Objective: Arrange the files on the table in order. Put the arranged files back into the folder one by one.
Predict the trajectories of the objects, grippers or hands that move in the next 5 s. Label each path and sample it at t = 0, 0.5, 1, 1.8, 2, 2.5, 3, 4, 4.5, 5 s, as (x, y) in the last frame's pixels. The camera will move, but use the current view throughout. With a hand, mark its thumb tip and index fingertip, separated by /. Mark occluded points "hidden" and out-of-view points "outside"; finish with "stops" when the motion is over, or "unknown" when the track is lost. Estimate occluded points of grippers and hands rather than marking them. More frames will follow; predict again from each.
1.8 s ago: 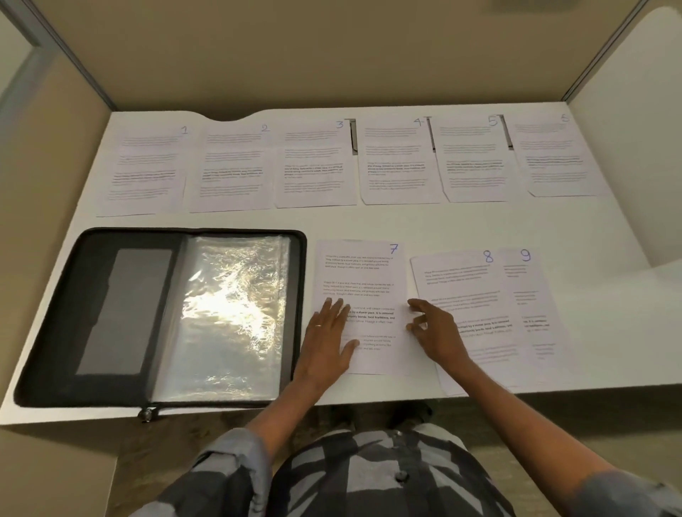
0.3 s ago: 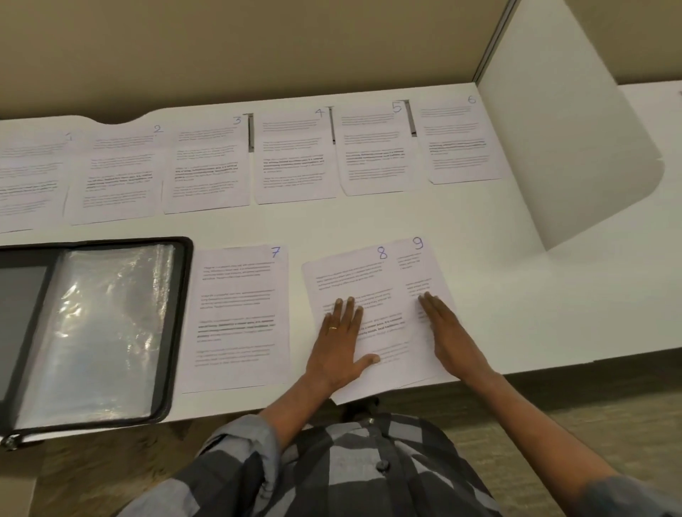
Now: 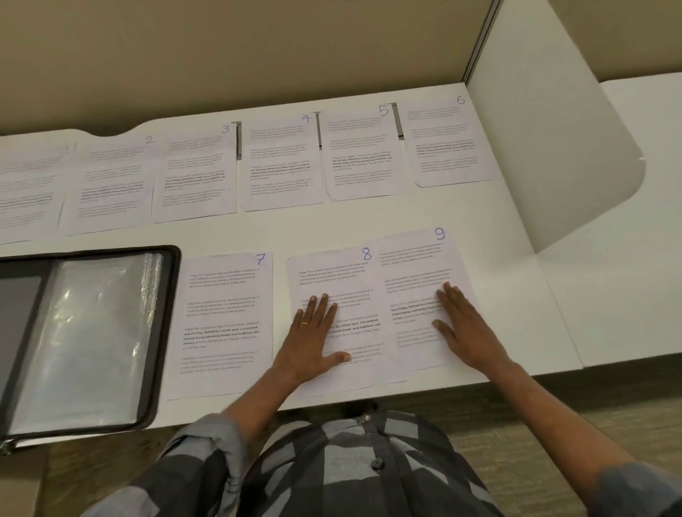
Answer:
printed sheet numbered 1: (23, 192) (23, 192) (23, 192) (23, 192) (23, 192) (23, 192) (23, 192) (22, 194) (6, 155) (32, 173)
printed sheet numbered 8: (339, 318) (335, 308) (338, 306) (359, 288) stops
printed sheet numbered 9: (424, 297) (442, 287) stops
left hand: (349, 352)/(332, 301) (345, 342)/(327, 291) (347, 324)/(328, 286) (123, 375)/(108, 339) (39, 386)/(20, 348) (10, 348)/outside outside outside outside outside
right hand: (436, 322)/(443, 290) (449, 318)/(461, 279) (440, 312)/(453, 279) (189, 372)/(210, 322) (106, 377)/(132, 326) (30, 333)/(55, 294) (8, 275)/(12, 239) (35, 242)/(40, 226) (9, 178)/(49, 175) (34, 194)/(51, 187)

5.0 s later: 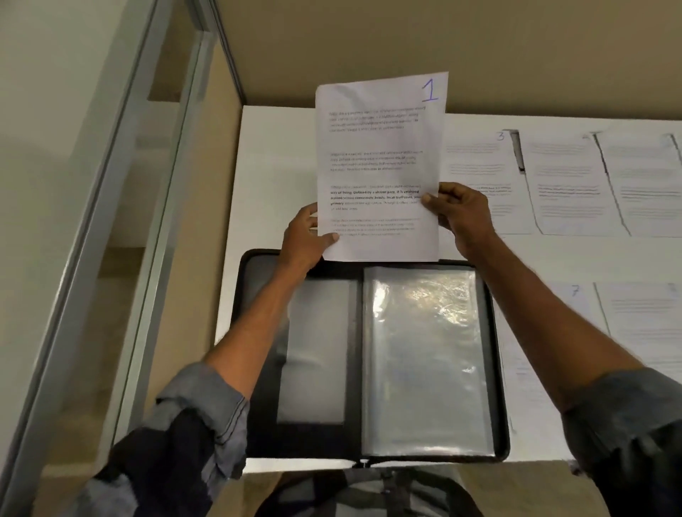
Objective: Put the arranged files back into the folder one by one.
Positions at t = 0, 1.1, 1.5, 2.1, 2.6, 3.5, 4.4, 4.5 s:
printed sheet numbered 1: (379, 168) (493, 182) (482, 184) (449, 168) (435, 186) (435, 186) (432, 191) (431, 191)
left hand: (339, 237)/(323, 207) (396, 305)/(401, 276) (407, 307)/(409, 282) (428, 295)/(422, 286) (432, 289)/(423, 284) (434, 285)/(431, 282) (419, 288)/(395, 273) (410, 284)/(387, 271)
right hand: (424, 200)/(429, 192) (545, 236)/(541, 228) (515, 235)/(515, 229) (479, 218)/(478, 214) (476, 225)/(476, 221) (477, 221)/(481, 217) (475, 228)/(474, 222) (472, 227)/(472, 222)

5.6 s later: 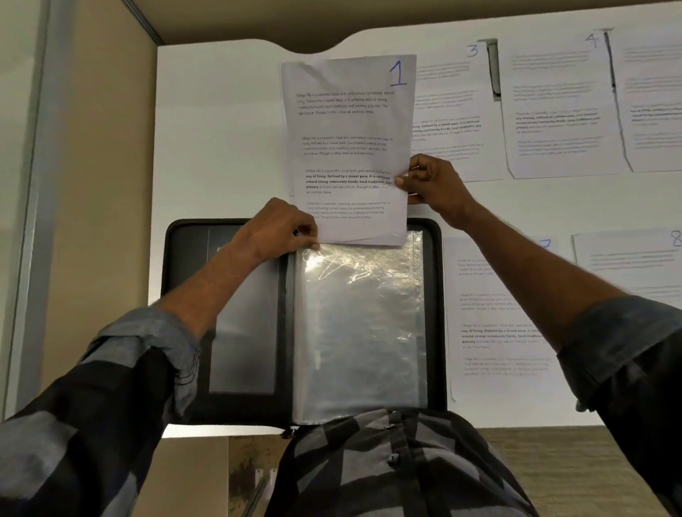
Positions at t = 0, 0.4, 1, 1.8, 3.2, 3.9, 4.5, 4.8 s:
printed sheet numbered 1: (352, 155) (342, 161) (352, 160) (353, 176) (345, 279) (346, 303) (353, 305) (353, 327)
left hand: (318, 247)/(311, 238) (320, 241)/(308, 239) (305, 204)/(291, 178) (310, 212)/(308, 190) (363, 323)/(356, 285) (357, 354)/(352, 314) (351, 360)/(346, 320) (356, 364)/(349, 322)
right hand: (396, 182)/(398, 174) (390, 182)/(391, 176) (398, 189)/(400, 182) (366, 83)/(368, 51) (348, 219)/(342, 221) (335, 236)/(330, 240) (336, 236)/(329, 242) (342, 259)/(338, 261)

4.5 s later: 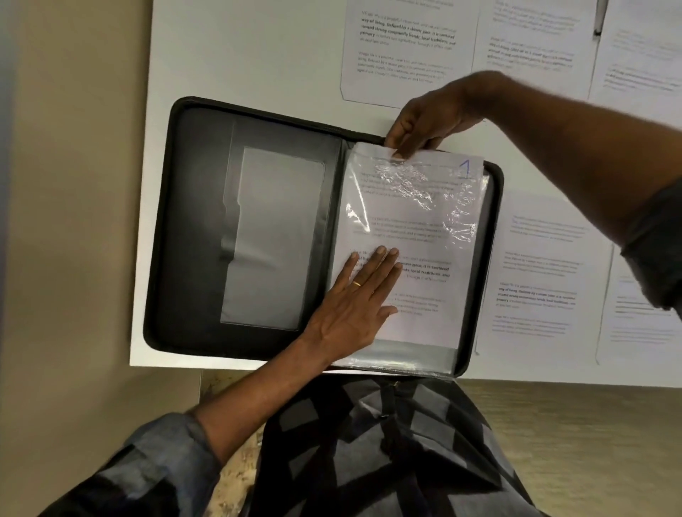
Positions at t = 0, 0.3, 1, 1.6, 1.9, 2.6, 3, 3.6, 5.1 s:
printed sheet numbered 1: (404, 246) (401, 271) (398, 279) (398, 279) (405, 281) (271, 262) (253, 260) stops
printed sheet numbered 2: (410, 27) (410, 27) (410, 27) (410, 27) (410, 27) (410, 27) (410, 27) (410, 27) (418, 6)
clear plastic sleeve: (404, 260) (403, 264) (399, 265) (400, 271) (411, 277) (271, 253) (253, 250) stops
left hand: (392, 305)/(393, 261) (396, 309)/(395, 264) (427, 337)/(419, 284) (445, 333)/(441, 293) (464, 368)/(442, 310) (220, 337)/(216, 282) (214, 305)/(191, 271) (290, 251)/(258, 199) (399, 1)/(362, 11)
right hand: (401, 161)/(388, 168) (401, 190)/(401, 192) (419, 161)/(411, 161) (511, 280)/(501, 260) (434, 340)/(442, 282) (285, 343)/(293, 269) (273, 322)/(280, 257) (327, 210)/(345, 164) (415, 100)/(438, 61)

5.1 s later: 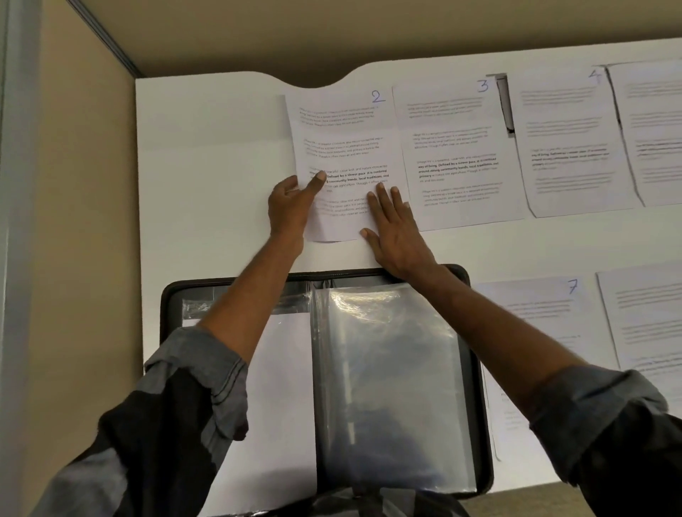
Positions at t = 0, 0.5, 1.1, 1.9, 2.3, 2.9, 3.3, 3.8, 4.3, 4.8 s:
printed sheet numbered 2: (346, 162) (363, 148) (383, 210) (477, 186) (442, 152) (408, 132) (384, 187) (385, 199) (382, 204) (378, 211)
left hand: (326, 173)/(302, 177) (333, 210)/(327, 203) (321, 278)/(311, 255) (356, 328)/(357, 315) (359, 336)/(361, 327) (381, 317)/(374, 306) (383, 313)/(374, 299) (360, 310)/(348, 285) (349, 287)/(340, 288) (334, 249)/(325, 251)
right hand: (366, 229)/(376, 194) (401, 164)/(418, 144) (462, 241)/(459, 223) (526, 243)/(529, 233) (485, 217)/(485, 204) (444, 205)/(446, 193) (432, 227)/(432, 218) (433, 224)/(432, 213) (429, 225)/(430, 215) (425, 232)/(423, 221)

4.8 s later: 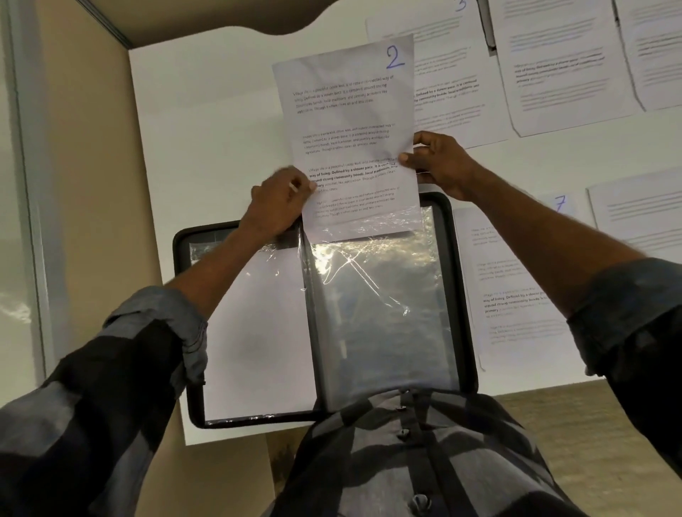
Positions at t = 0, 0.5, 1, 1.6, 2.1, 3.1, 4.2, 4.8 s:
printed sheet numbered 2: (354, 144) (357, 163) (357, 168) (363, 190) (363, 247) (375, 317) (370, 322) (371, 336)
clear plastic sleeve: (383, 304) (383, 304) (383, 304) (377, 305) (381, 307) (381, 304) (381, 302) (374, 319)
left hand: (313, 183)/(306, 187) (319, 190)/(311, 173) (320, 199)/(310, 177) (368, 272)/(368, 240) (374, 297)/(374, 263) (399, 349)/(390, 308) (404, 352)/(399, 314) (390, 366)/(386, 327)
right hand: (399, 159)/(399, 150) (404, 147)/(409, 135) (352, 102)/(340, 85) (357, 127)/(351, 130) (353, 183)/(346, 186) (366, 250)/(360, 247) (426, 346)/(428, 317) (381, 399)/(402, 361)

